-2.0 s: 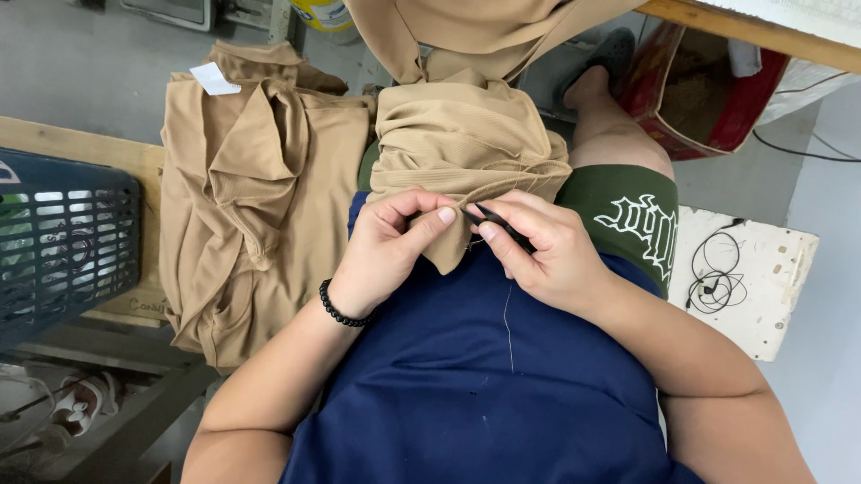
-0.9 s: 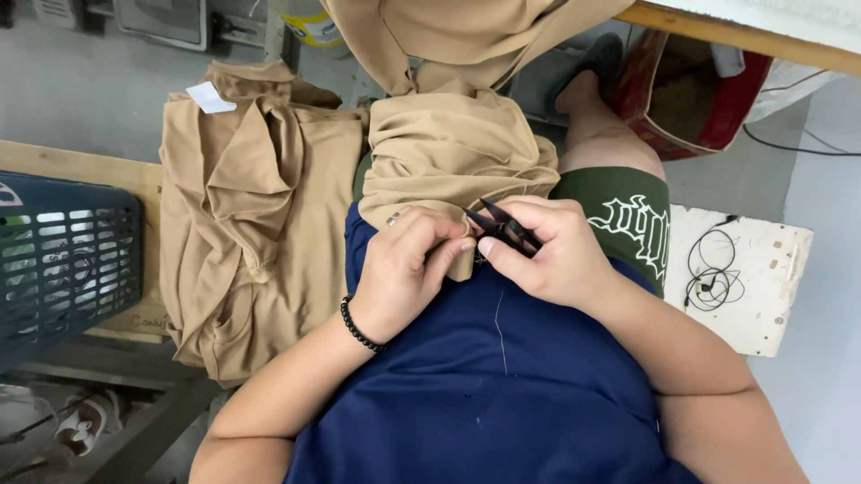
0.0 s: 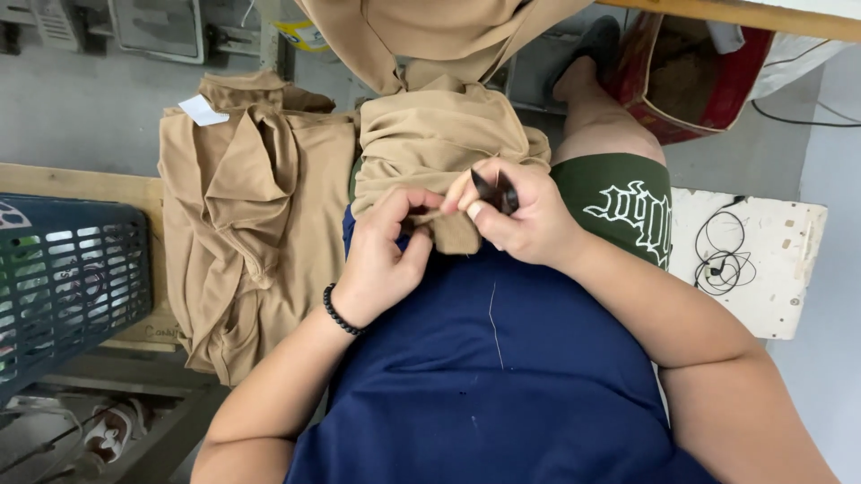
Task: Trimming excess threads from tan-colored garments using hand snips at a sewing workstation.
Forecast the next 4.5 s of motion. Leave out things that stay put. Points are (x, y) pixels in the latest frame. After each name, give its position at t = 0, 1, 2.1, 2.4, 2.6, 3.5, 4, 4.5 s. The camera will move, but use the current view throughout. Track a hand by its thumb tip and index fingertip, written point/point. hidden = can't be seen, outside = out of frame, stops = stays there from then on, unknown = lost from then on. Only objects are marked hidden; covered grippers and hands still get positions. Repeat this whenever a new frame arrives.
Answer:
tan garment: (444, 153) (439, 164) (434, 172) (440, 169) (435, 170) (431, 169) (422, 180) (421, 180)
black thread snips: (498, 194) (488, 190) (564, 115) (501, 214) (486, 169) (483, 166) (477, 175) (501, 161)
left hand: (423, 225)/(440, 204) (443, 249)/(454, 226) (425, 256)/(424, 231) (410, 230)/(412, 224) (442, 244)/(446, 220) (419, 234)/(421, 233) (415, 256)/(404, 264) (409, 255)/(401, 259)
right hand: (465, 200)/(461, 201) (466, 206)/(461, 207) (535, 150)/(531, 147) (467, 225)/(486, 225) (451, 173)/(503, 183) (459, 159)/(495, 177) (456, 169)/(491, 184) (482, 146)/(513, 170)

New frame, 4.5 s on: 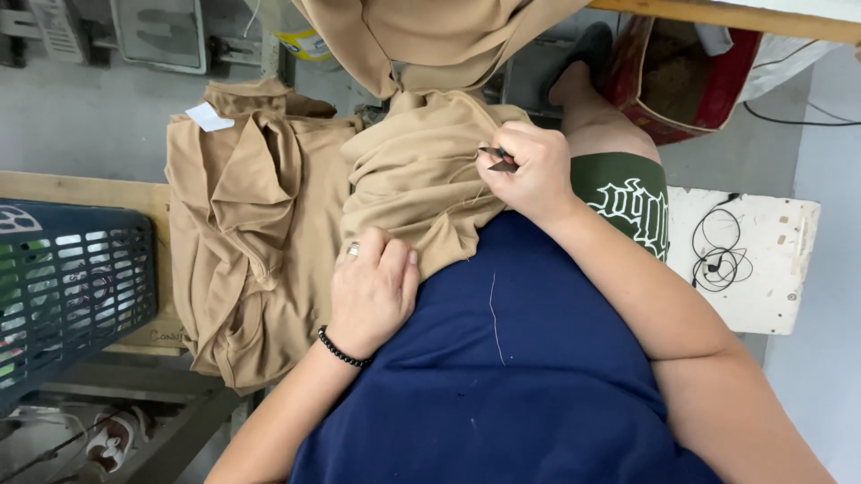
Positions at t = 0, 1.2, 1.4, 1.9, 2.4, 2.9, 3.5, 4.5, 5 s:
tan garment: (422, 177) (428, 167) (430, 172) (428, 168) (427, 174) (420, 176) (416, 180) (426, 154) (419, 156)
black thread snips: (500, 159) (555, 112) (494, 188) (484, 208) (488, 177) (495, 178) (530, 158) (502, 198) (483, 215)
left hand: (412, 251)/(404, 255) (419, 219)/(408, 219) (425, 239)/(400, 232) (444, 238)/(440, 237) (427, 248)/(425, 241) (413, 268)/(409, 259) (403, 264)/(394, 264) (441, 213)/(447, 209) (436, 200)/(444, 200)
right hand: (482, 145)/(511, 167) (546, 91)/(527, 135) (481, 189)/(481, 180) (451, 185)/(489, 207) (452, 171)/(498, 186) (464, 168)/(503, 187) (495, 140)/(539, 170) (460, 204)/(452, 196) (472, 212)/(460, 208)

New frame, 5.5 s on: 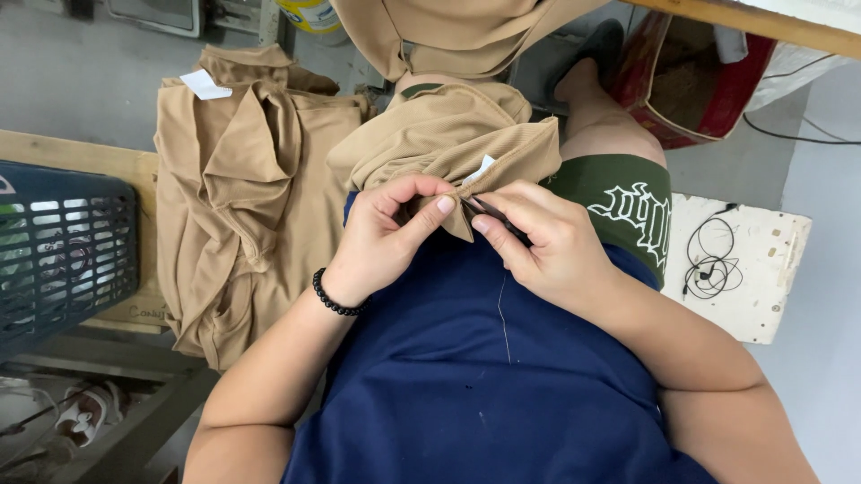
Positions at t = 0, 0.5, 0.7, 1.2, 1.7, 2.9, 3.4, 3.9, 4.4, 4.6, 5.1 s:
black thread snips: (498, 218) (497, 216) (497, 213) (492, 209) (495, 209) (605, 169) (578, 145) (563, 139) (516, 177) (496, 193) (532, 178)
left hand: (452, 195)/(457, 193) (451, 196)/(458, 193) (453, 197)/(458, 193) (457, 201)/(460, 196) (454, 201)/(458, 197) (379, 197)/(392, 176) (489, 209)/(486, 188) (461, 230)/(446, 225) (426, 247)/(405, 241) (426, 244)/(421, 232) (444, 222)/(447, 206)
right hand: (480, 215)/(471, 202) (479, 212)/(471, 200) (481, 208)/(475, 199) (482, 208)/(470, 213) (482, 207)/(469, 219) (551, 161)/(573, 178) (566, 106)/(581, 161) (556, 113)/(573, 159) (629, 61)/(648, 99) (466, 206)/(497, 197) (481, 203)/(524, 201)

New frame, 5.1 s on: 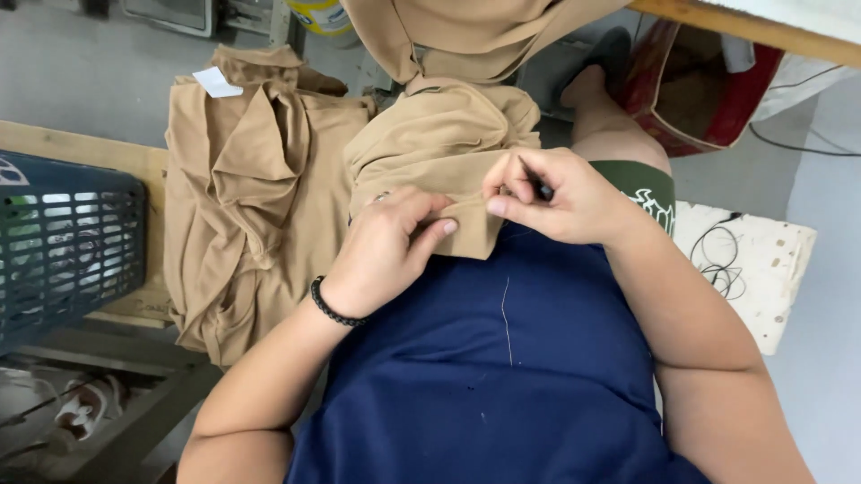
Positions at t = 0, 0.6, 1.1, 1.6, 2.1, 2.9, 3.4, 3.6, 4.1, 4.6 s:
tan garment: (439, 159) (440, 160) (442, 161) (447, 154) (445, 161) (450, 156) (452, 155) (448, 134) (441, 158) (453, 169)
black thread snips: (535, 181) (509, 213) (497, 220) (500, 219) (529, 227) (517, 209) (521, 171) (526, 188) (641, 101) (547, 177)
left hand: (447, 224)/(450, 207) (440, 216)/(451, 203) (441, 217)/(453, 201) (456, 215)/(465, 207) (475, 220)/(479, 216) (475, 224)/(480, 217) (463, 222)/(466, 217) (442, 215)/(456, 187) (441, 212)/(440, 196) (481, 205)/(473, 173)
right hand: (484, 205)/(527, 204) (493, 205)/(476, 198) (478, 216)/(464, 196) (477, 214)/(476, 226) (512, 177)/(507, 205) (498, 204)/(506, 216) (497, 209)/(493, 210) (493, 198)/(480, 201) (601, 117)/(627, 101) (493, 190)/(513, 198)

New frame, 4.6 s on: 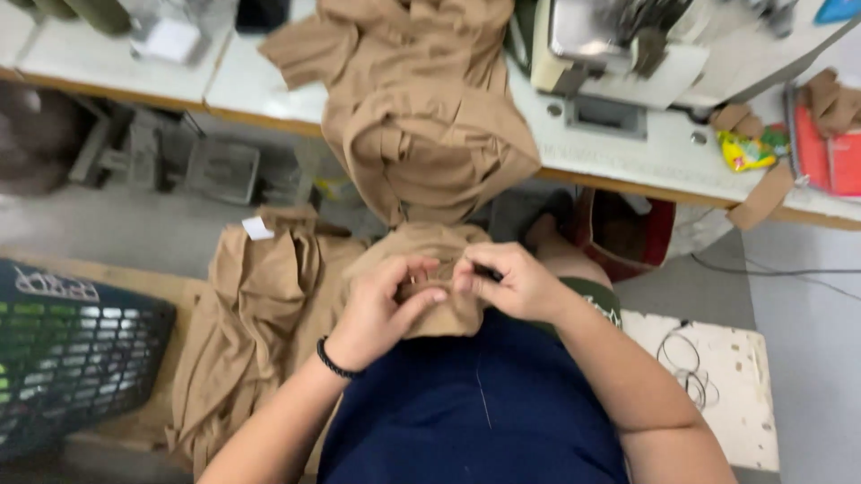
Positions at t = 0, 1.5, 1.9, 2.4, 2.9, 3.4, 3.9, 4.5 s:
black thread snips: (486, 272) (491, 254) (465, 281) (468, 283) (470, 260) (472, 286) (472, 288) (490, 263)
left hand: (444, 293)/(437, 271) (437, 284)/(440, 280) (428, 275)/(435, 268) (433, 279)/(437, 270) (446, 290)/(450, 282) (433, 278)/(442, 274) (433, 281)/(442, 277) (439, 285)/(443, 283)
right hand: (449, 281)/(465, 288) (461, 257)/(465, 251) (453, 279)/(443, 268) (456, 277)/(444, 271) (469, 263)/(460, 279) (462, 286)/(449, 273) (462, 284)/(448, 278) (485, 255)/(470, 265)

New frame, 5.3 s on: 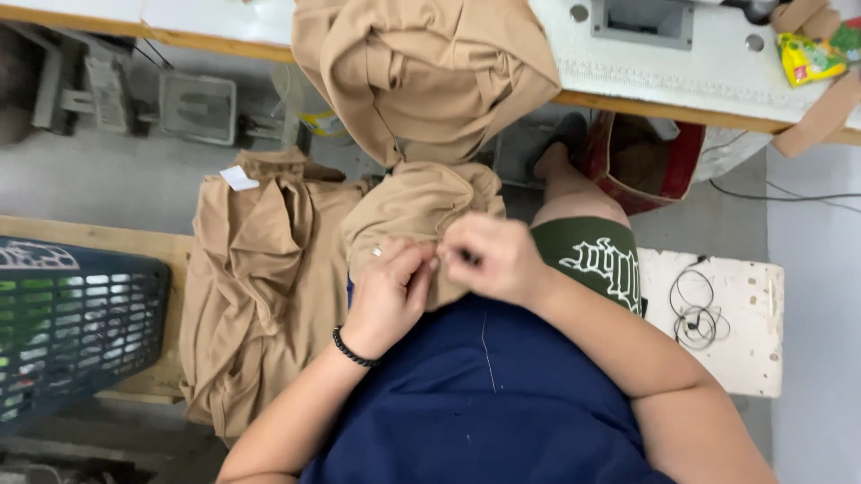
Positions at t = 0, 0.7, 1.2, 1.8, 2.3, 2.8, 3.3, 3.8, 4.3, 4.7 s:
tan garment: (425, 223) (419, 238) (416, 226) (413, 223) (414, 226) (415, 228) (408, 230) (417, 229) (412, 231) (411, 235)
black thread snips: (465, 255) (465, 242) (459, 243) (468, 230) (461, 232) (472, 221) (497, 217) (483, 265) (483, 232) (484, 222)
left hand: (433, 262)/(443, 256) (443, 282)/(439, 292) (430, 265)/(444, 265) (436, 262)/(435, 262) unknown
right hand: (439, 262)/(443, 258) (448, 262)/(447, 271) (437, 250)/(442, 256) (445, 234)/(446, 247) (441, 239)/(443, 246) (448, 239)/(446, 244) (471, 229)/(469, 233) (474, 269)/(485, 269) (443, 240)/(476, 236) (451, 223)/(476, 220)

